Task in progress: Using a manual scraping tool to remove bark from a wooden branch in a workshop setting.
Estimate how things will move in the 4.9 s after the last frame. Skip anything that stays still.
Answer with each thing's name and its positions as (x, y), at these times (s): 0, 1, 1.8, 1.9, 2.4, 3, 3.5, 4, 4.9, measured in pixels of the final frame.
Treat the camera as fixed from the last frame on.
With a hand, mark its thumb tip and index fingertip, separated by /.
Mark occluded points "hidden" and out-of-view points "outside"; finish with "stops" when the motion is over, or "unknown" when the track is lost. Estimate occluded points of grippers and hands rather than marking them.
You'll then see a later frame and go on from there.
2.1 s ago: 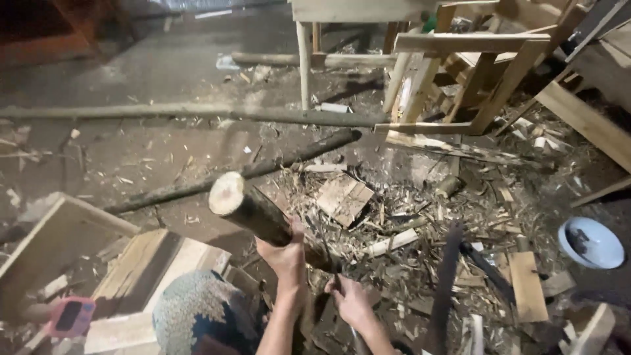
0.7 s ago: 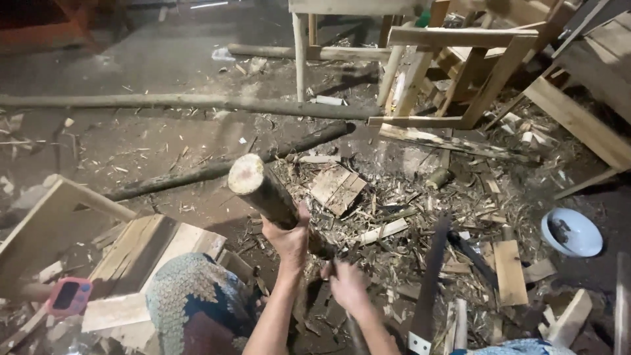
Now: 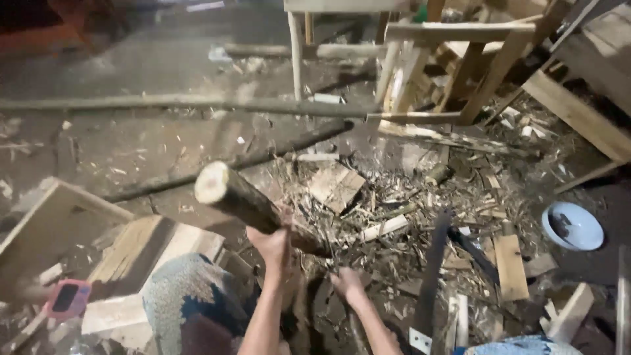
partly debarked short wooden branch: (264, 213) (147, 280) (157, 282) (160, 282) (172, 272) (193, 272) (210, 264) (202, 270) (192, 296)
curved metal sickle: (332, 266) (310, 270) (319, 265) (314, 264) (347, 254) (356, 259) (369, 258) (386, 253) (359, 257)
left hand: (290, 216)/(279, 217) (133, 293)/(160, 258) (98, 327)/(151, 267) (102, 324)/(148, 269) (143, 307)/(175, 261) (136, 292)/(178, 267) (158, 296)/(197, 249) (149, 281)/(181, 258) (160, 293)/(171, 316)
right hand: (337, 282)/(340, 287) (317, 283)/(315, 291) (328, 283)/(326, 292) (330, 279)/(324, 285) (353, 269)/(350, 269) (363, 271)/(359, 271) (373, 268)/(372, 274) (391, 260)/(386, 265) (362, 269)/(353, 261)

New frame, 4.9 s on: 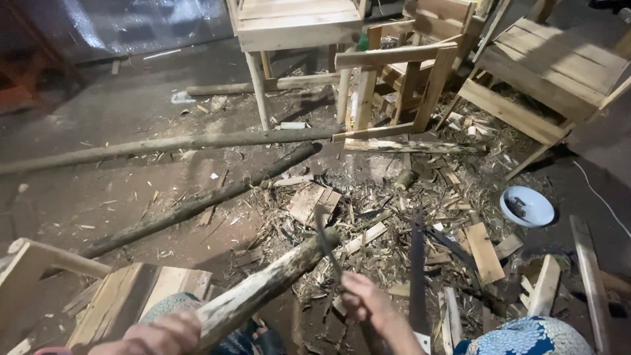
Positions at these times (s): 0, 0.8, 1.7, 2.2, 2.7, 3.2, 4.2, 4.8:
partly debarked short wooden branch: (177, 338) (169, 338) (176, 295) (166, 319) (166, 315) (151, 323) (166, 334) (174, 340)
curved metal sickle: (338, 270) (335, 281) (367, 264) (294, 292) (323, 274) (380, 260) (357, 266) (312, 287)
left hand: (144, 342)/outside (127, 352)/(139, 339) (154, 294)/(159, 274) (153, 322)/(178, 294) (145, 324)/(176, 292) (107, 353)/(155, 308) outside/(153, 319) outside/(176, 320)
right hand: (343, 280)/(334, 275) (343, 292)/(331, 285) (370, 267)/(354, 242) (306, 314)/(305, 317) (327, 292)/(320, 286) (376, 268)/(373, 274) (357, 275)/(352, 276) (321, 299)/(319, 304)

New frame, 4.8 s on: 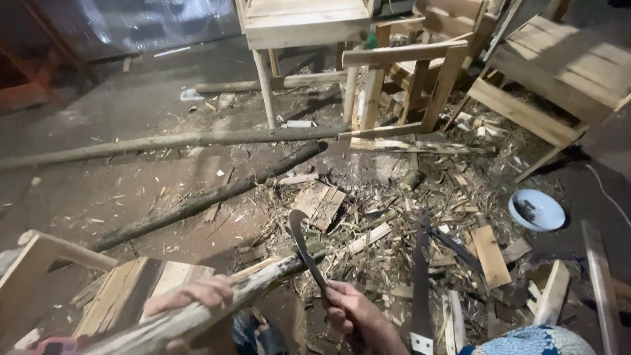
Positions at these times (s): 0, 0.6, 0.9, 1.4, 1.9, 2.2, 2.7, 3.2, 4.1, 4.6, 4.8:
partly debarked short wooden branch: (182, 321) (179, 321) (174, 322) (170, 326) (171, 319) (178, 281) (179, 302) (181, 306) (185, 300) (165, 301) (167, 301)
curved metal sickle: (318, 277) (370, 255) (317, 275) (343, 262) (331, 269) (349, 259) (294, 280) (305, 274) (316, 269) (332, 258) (277, 285)
left hand: (176, 342)/(184, 302) (126, 336)/(145, 336) (149, 326)/(168, 303) (116, 339)/(128, 335) (139, 341)/(132, 300) (167, 290)/(173, 265) (185, 296)/(188, 278) (187, 302)/(186, 284) (179, 294)/(184, 280) (136, 309)/(157, 290) (200, 278)/(153, 290)
right hand: (327, 289)/(325, 294) (374, 267)/(374, 272) (335, 292)/(326, 283) (349, 277)/(341, 273) (343, 284)/(323, 271) (356, 270)/(337, 248) (314, 303)/(307, 302) (321, 296)/(307, 290) (330, 281)/(321, 275) (338, 277)/(331, 269) (297, 308)/(291, 303)

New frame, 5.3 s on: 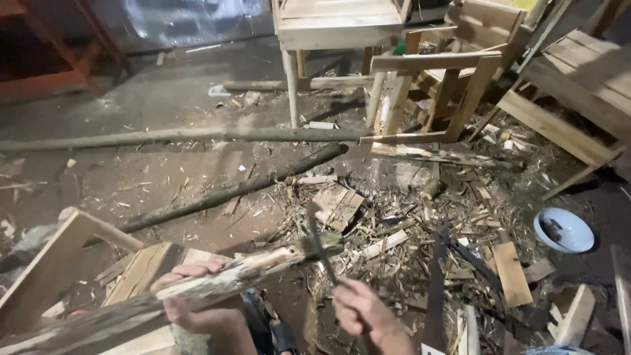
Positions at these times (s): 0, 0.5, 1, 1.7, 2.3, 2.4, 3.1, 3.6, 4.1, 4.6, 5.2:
partly debarked short wooden branch: (182, 298) (186, 307) (200, 307) (200, 311) (203, 292) (199, 301) (197, 299) (195, 300) (179, 300) (189, 278) (192, 287)
curved metal sickle: (328, 271) (309, 287) (327, 280) (342, 279) (315, 280) (348, 277) (323, 276) (340, 271) (369, 268) (382, 264) (360, 272)
left hand: (167, 302)/(177, 278) (170, 315)/(188, 287) (215, 306)/(210, 281) (199, 310)/(196, 289) (206, 297)/(213, 274) (190, 309)/(212, 289) (202, 301)/(204, 280) (159, 318)/(176, 289) (176, 264)/(248, 281) (169, 277)/(176, 270) (176, 279)/(180, 271)
right hand: (342, 288)/(330, 281) (329, 303)/(314, 295) (333, 295)/(327, 298) (346, 294)/(337, 288) (329, 302)/(322, 290) (348, 291)/(345, 281) (327, 295)/(325, 298) (344, 297)/(334, 286) (371, 282)/(362, 273) (381, 281)/(373, 277) (357, 293)/(355, 295)

